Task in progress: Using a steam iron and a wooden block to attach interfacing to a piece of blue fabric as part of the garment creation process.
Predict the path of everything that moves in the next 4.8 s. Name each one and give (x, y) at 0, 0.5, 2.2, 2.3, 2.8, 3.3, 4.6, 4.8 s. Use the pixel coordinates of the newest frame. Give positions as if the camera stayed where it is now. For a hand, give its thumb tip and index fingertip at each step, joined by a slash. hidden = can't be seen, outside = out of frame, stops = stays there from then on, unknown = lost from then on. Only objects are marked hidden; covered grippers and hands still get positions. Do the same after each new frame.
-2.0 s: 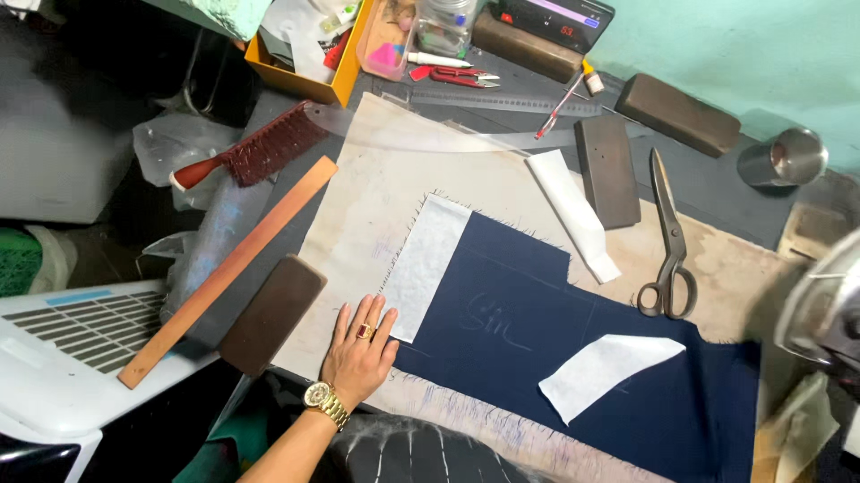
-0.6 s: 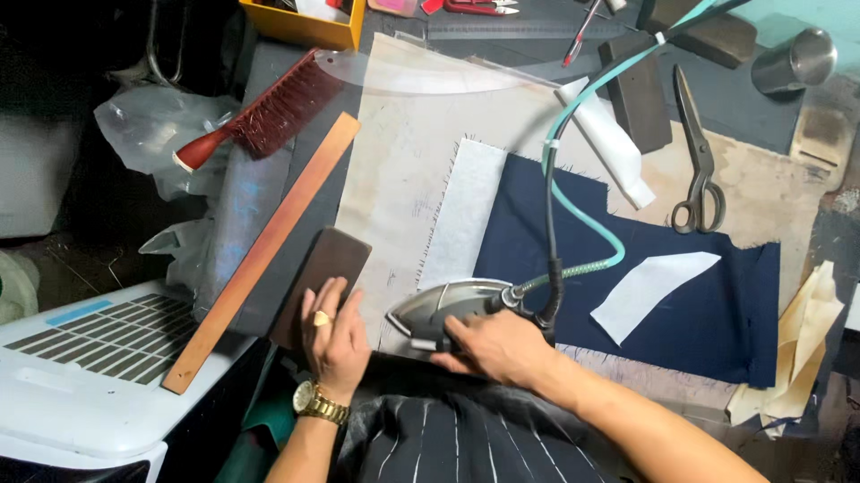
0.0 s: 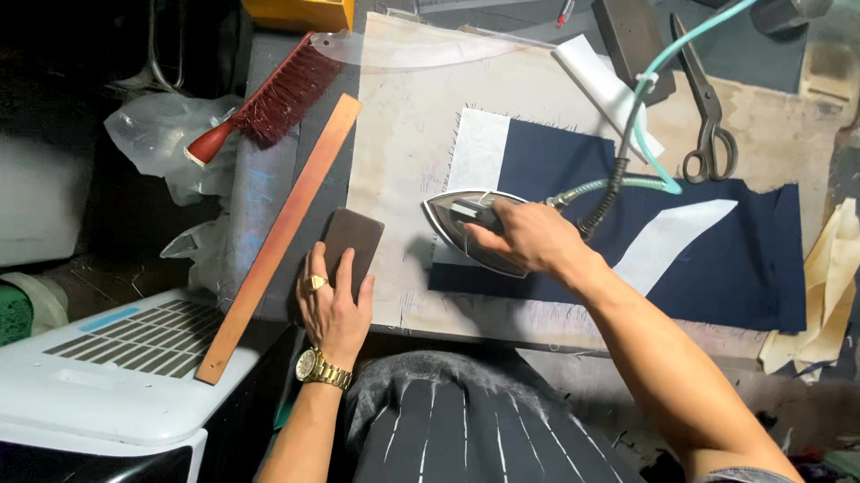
steam iron: (480, 231) (473, 255) (453, 129) (453, 129) (453, 129) (453, 129) (502, 189) (508, 158)
dark wooden block: (343, 262) (343, 258) (334, 277) (334, 277) (334, 277) (334, 277) (330, 260) (333, 256)
red bristle brush: (271, 102) (271, 102) (269, 94) (292, 104) (359, 113) stops
clear curved plastic ruler: (427, 52) (427, 52) hidden (230, 222) (260, 193) stops
right hand: (470, 235)/(504, 233) (461, 263)/(493, 264) (276, 130)/(266, 124) (321, 147)/(312, 141) (320, 8)/(318, 6) (390, 33)/(390, 5) (473, 170)/(506, 167) (478, 129)/(508, 131)

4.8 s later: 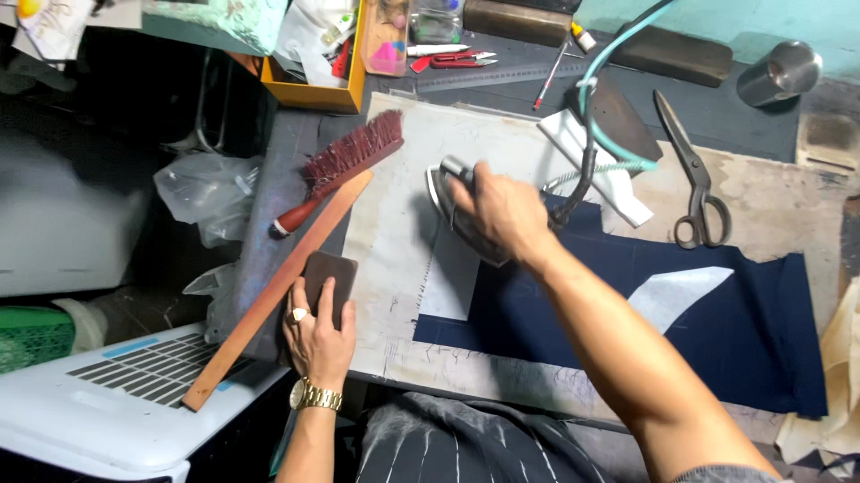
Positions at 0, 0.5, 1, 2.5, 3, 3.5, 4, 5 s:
steam iron: (473, 215) (467, 222) (437, 269) (441, 205) (459, 168) (460, 226) (448, 217) (446, 236)
dark wooden block: (324, 298) (317, 315) (317, 315) (317, 315) (317, 315) (331, 274) (338, 252) (337, 249)
long wooden ruler: (278, 288) (278, 281) (293, 255) stops
red bristle brush: (341, 169) (341, 169) (319, 142) (322, 61) stops
left hand: (349, 302)/(332, 280) (292, 284)/(269, 272) (296, 197)/(277, 164) (282, 191)/(270, 173) (294, 217)/(293, 210) (353, 283)/(342, 251) (359, 255)/(348, 230) (350, 252)/(344, 234)
right hand: (448, 188)/(482, 189) (448, 182)/(481, 190) (427, 244)/(464, 251) (432, 201)/(466, 211) (442, 137)/(479, 151) (438, 193)/(473, 199) (431, 192)/(468, 200) (430, 202)/(466, 214)

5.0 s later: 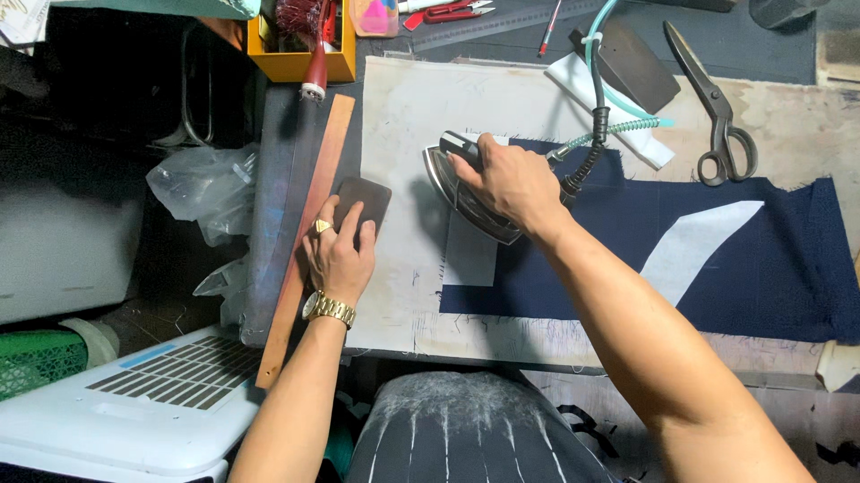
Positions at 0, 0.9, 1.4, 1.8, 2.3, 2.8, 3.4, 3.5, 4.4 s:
steam iron: (474, 189) (467, 266) (459, 280) (475, 282) (465, 258) (469, 230) (483, 151) (485, 147) (484, 156)
left hand: (369, 224)/(360, 206) (352, 226)/(352, 219) stops
right hand: (452, 156)/(490, 167) (440, 251)/(477, 239) (435, 298)/(459, 271) (453, 280)/(484, 273) (445, 263)/(475, 252) (447, 218)/(480, 219) (463, 112)/(504, 120) (465, 107)/(505, 114) (465, 116)/(503, 128)

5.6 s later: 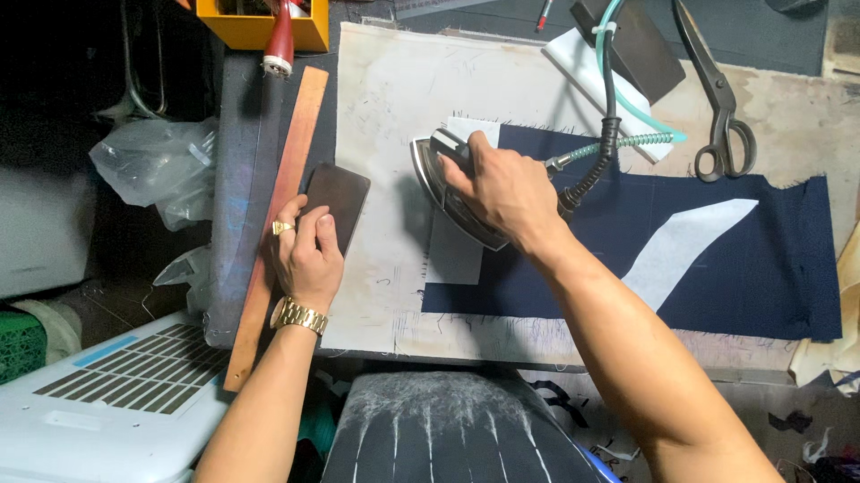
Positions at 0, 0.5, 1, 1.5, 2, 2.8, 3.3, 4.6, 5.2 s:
steam iron: (462, 189) (471, 141) (470, 143) (466, 161) (463, 175) (460, 196) (458, 203) (447, 258) (436, 306)
right hand: (440, 159)/(480, 166) (448, 92)/(492, 109) (447, 93)/(491, 109) (444, 112)/(488, 127) (441, 130)/(484, 145) (437, 159)/(474, 167) (433, 169)/(473, 176) (419, 229)/(459, 228) (406, 295)/(444, 279)

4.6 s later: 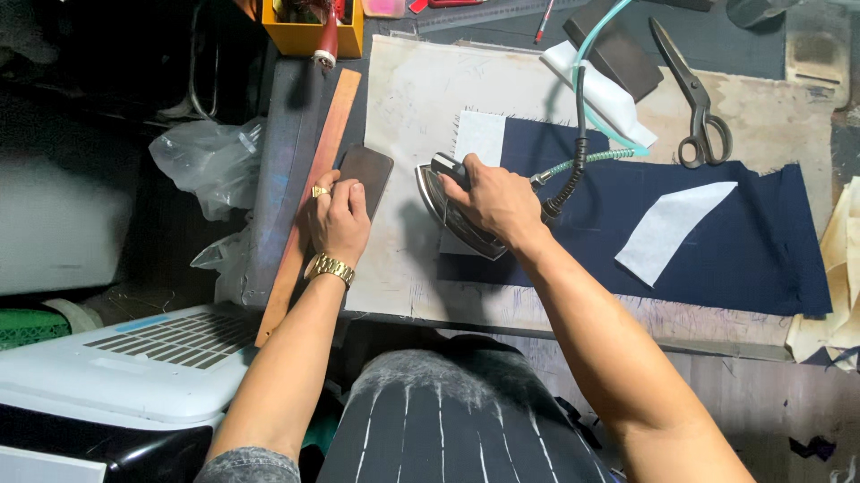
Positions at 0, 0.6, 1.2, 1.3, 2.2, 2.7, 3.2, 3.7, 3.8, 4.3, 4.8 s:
steam iron: (464, 208) (454, 250) (462, 258) (462, 240) (464, 240) (453, 261) (461, 231) (471, 171) (475, 162) (484, 131) (487, 122)
right hand: (440, 178)/(473, 185) (428, 236)/(460, 229) (441, 237)/(474, 241) (444, 219)/(479, 222) (446, 219)/(480, 220) (437, 248)/(465, 242) (440, 207)/(477, 215) (458, 136)/(490, 150) (462, 126)/(493, 141) (471, 88)/(504, 105) (471, 77)/(508, 93)

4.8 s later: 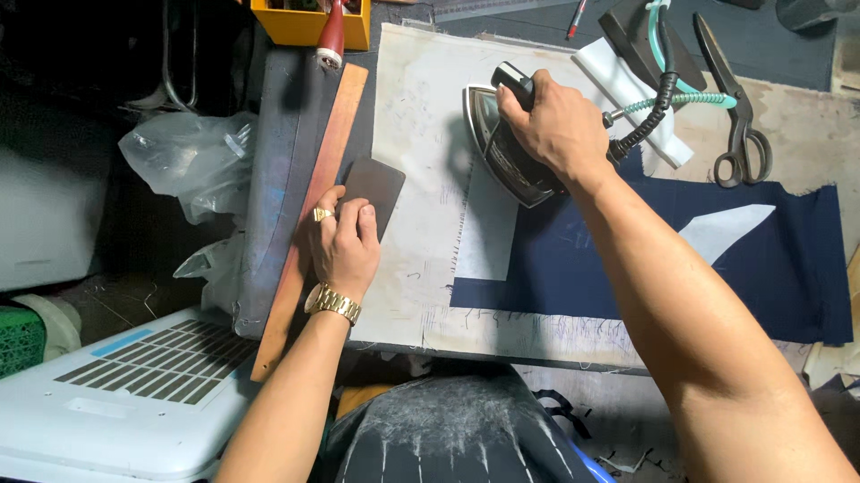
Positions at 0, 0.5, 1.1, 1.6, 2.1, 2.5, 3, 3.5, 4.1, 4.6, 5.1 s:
steam iron: (515, 141) (514, 137) (516, 133) (515, 141) (514, 154) (512, 163) (511, 173) (509, 183) (508, 193) (507, 201) (505, 209)
right hand: (501, 88)/(541, 107) (501, 83)/(541, 100) (504, 80)/(542, 97) (502, 92)/(539, 110) (499, 106)/(534, 122) (493, 120)/(529, 132) (490, 135)/(524, 146) (488, 144)/(520, 156) (486, 160)/(520, 171) (484, 169)/(517, 180) (481, 180)/(515, 191)

